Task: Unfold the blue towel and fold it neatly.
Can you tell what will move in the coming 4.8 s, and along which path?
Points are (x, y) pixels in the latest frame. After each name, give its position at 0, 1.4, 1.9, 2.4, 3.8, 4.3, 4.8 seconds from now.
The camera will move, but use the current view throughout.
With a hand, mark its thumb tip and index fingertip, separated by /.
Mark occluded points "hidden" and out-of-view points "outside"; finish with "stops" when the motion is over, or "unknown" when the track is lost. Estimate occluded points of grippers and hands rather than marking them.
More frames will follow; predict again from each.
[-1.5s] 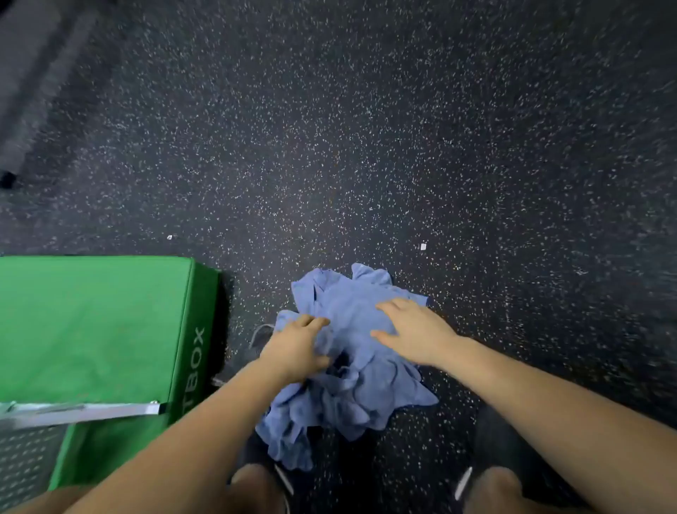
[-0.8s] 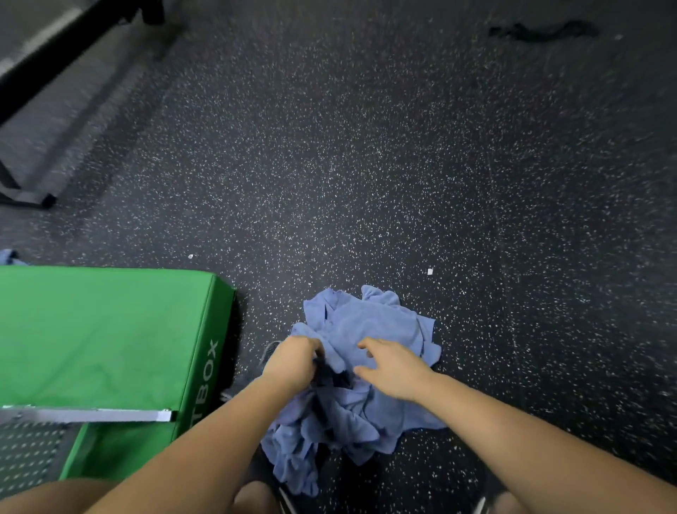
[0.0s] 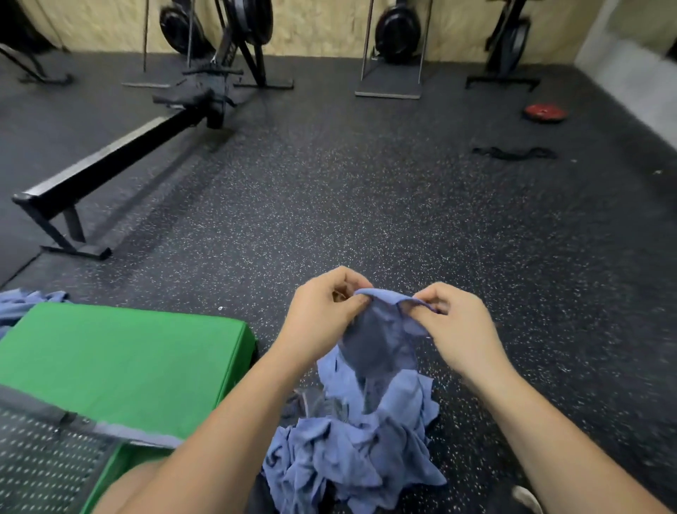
blue towel with printed logo: (379, 337) (392, 353) (397, 355) (414, 361) (383, 346) (398, 329) (397, 359)
left hand: (363, 298)/(369, 295) (378, 295)/(370, 309) (381, 309)/(378, 311) (408, 315)/(408, 316) (296, 281)/(306, 277) (294, 271)/(295, 275) (354, 302)/(357, 311)
right hand: (408, 304)/(411, 310) (406, 279)/(402, 283) (441, 292)/(438, 293) (425, 303)/(432, 307) (456, 306)/(440, 292) (504, 260)/(501, 265) (440, 293)/(434, 300)

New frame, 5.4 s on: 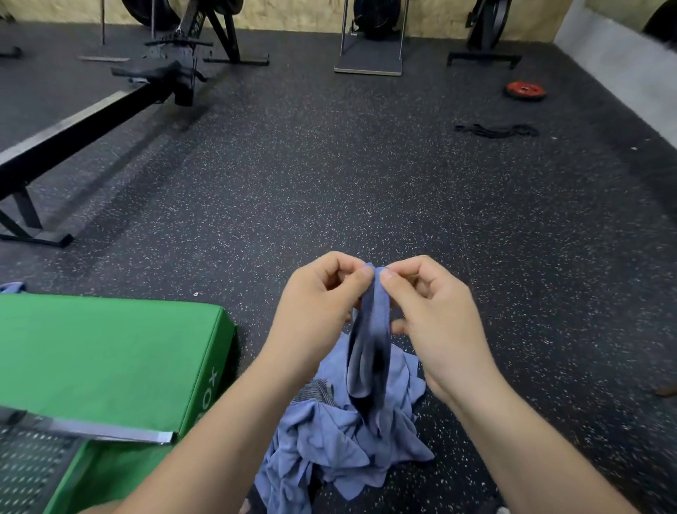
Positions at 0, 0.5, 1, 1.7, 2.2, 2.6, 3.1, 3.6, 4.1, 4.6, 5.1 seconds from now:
blue towel with printed logo: (369, 344) (374, 341) (376, 333) (367, 316) (375, 307) (384, 305) (395, 332) (429, 324) (446, 297) (440, 273) (421, 316)
left hand: (367, 271)/(370, 280) (373, 268)/(376, 276) (374, 268)/(373, 270) (337, 246)/(343, 242) (315, 236)/(317, 234) (342, 246)/(347, 244) (382, 278)/(369, 268) (389, 294)/(381, 281) (359, 321)/(362, 308) (280, 272)/(278, 262) (336, 268)/(341, 272)
right hand: (387, 275)/(383, 279) (400, 277)/(384, 274) (382, 287)/(384, 267) (378, 326)/(419, 326) (417, 267)/(441, 272) (428, 269)/(443, 231) (400, 272)/(401, 278) (423, 251)/(427, 261) (503, 206)/(498, 215) (612, 193)/(605, 197) (478, 237)/(479, 238)

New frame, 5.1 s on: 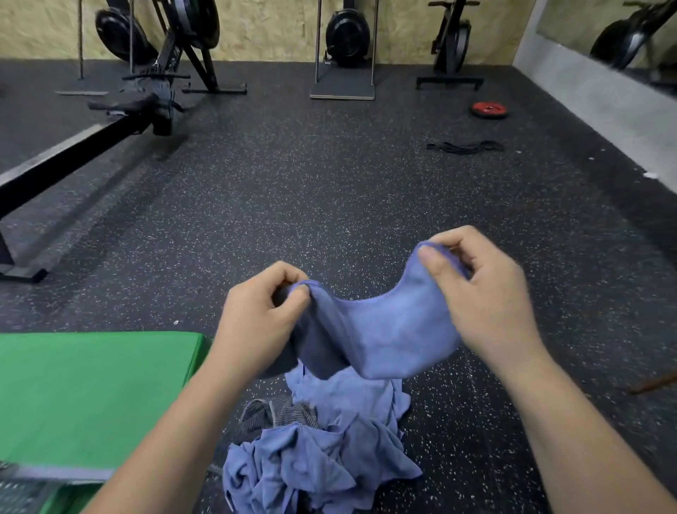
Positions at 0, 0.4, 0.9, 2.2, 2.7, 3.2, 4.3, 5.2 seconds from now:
blue towel with printed logo: (381, 331) (357, 366) (358, 323) (349, 333) (342, 360) (339, 365) (345, 373) (349, 368)
left hand: (301, 289)/(305, 293) (339, 313)/(343, 316) (278, 297)/(284, 285) (307, 289)/(291, 281) (309, 289)/(325, 292) (328, 313)/(332, 287) (331, 322)/(334, 273) (317, 306)/(320, 268)
right hand: (427, 253)/(428, 253) (349, 324)/(345, 314) (386, 289)/(392, 296) (374, 286)/(379, 277) (329, 301)/(343, 300) (334, 295)/(352, 307) (336, 309)/(337, 307) (338, 307)/(351, 321)

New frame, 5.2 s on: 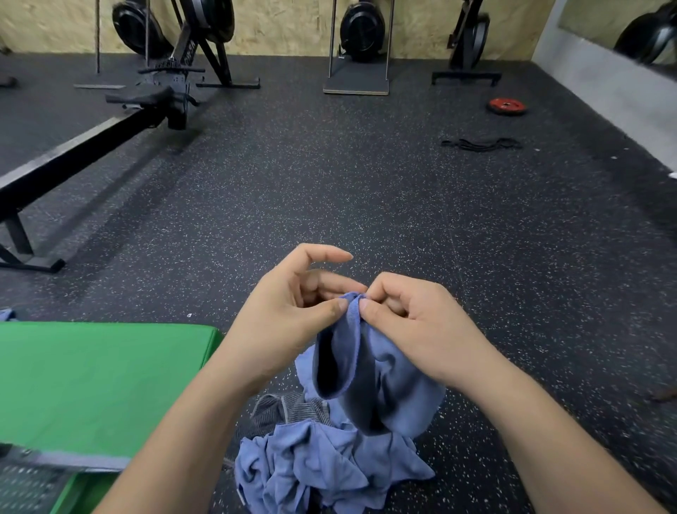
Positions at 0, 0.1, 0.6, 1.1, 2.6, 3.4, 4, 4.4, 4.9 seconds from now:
blue towel with printed logo: (376, 369) (376, 368) (388, 358) (385, 339) (363, 363) (354, 318) (383, 349) (373, 319) (365, 323)
left hand: (342, 304)/(347, 265) (347, 298)/(346, 260) (324, 314)/(349, 290) (326, 309)/(318, 317) (349, 301)/(341, 316) (360, 319)/(372, 292) (342, 316)/(337, 307) (339, 306)/(325, 313) (315, 278)/(319, 273)
right hand: (363, 306)/(378, 321) (363, 302)/(379, 311) (382, 283)/(387, 292) (404, 271)/(408, 283) (369, 304)/(378, 312) (374, 305)/(378, 282) (387, 285)/(391, 288) (399, 277)/(398, 279) (411, 271)/(410, 272)

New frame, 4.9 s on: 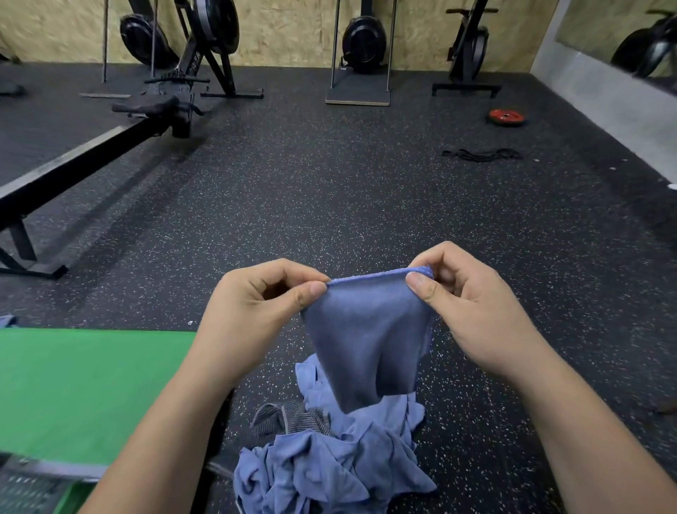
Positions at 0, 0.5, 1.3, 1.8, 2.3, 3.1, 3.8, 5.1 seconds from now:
blue towel with printed logo: (368, 334) (339, 384) (401, 318) (403, 304) (403, 316) (401, 314) (383, 306) (405, 302)
left hand: (319, 289)/(322, 283) (369, 329)/(357, 312) (354, 339)/(333, 334) (329, 284)/(326, 278) (331, 346)/(334, 326) (332, 322)/(284, 333) (302, 305)/(266, 316) (333, 257)/(307, 256)
right hand: (413, 282)/(413, 283) (359, 345)/(369, 346) (467, 247)/(468, 254) (494, 233)/(492, 247) (478, 238)/(478, 249) (474, 241)/(473, 252) (460, 244)/(459, 256) (494, 241)/(496, 258)

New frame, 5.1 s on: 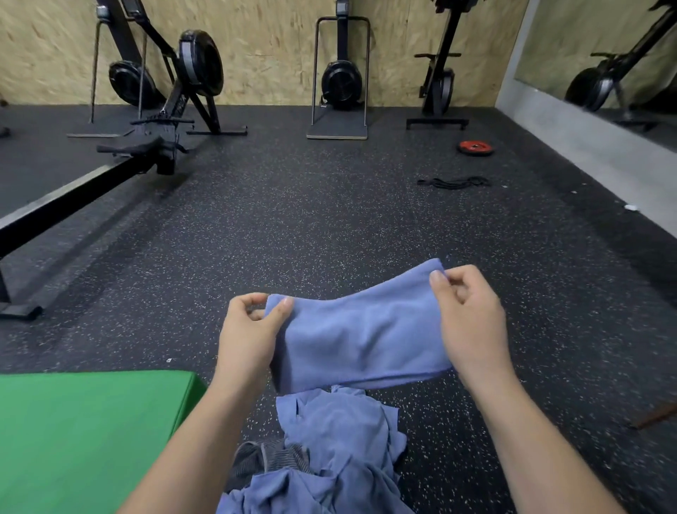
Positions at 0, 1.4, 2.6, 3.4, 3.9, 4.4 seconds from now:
blue towel with printed logo: (362, 334) (319, 363) (372, 318) (358, 333) (310, 330) (176, 406)
left hand: (294, 294)/(272, 293) (305, 348)/(305, 293) (349, 356)/(328, 334) (328, 324)/(368, 353) (282, 326)/(279, 308) (146, 404)/(148, 388)
right hand: (437, 274)/(440, 290) (330, 332)/(344, 331) (396, 267)/(399, 285) (362, 276)/(369, 288) (339, 300)/(344, 297) (205, 403)/(211, 387)

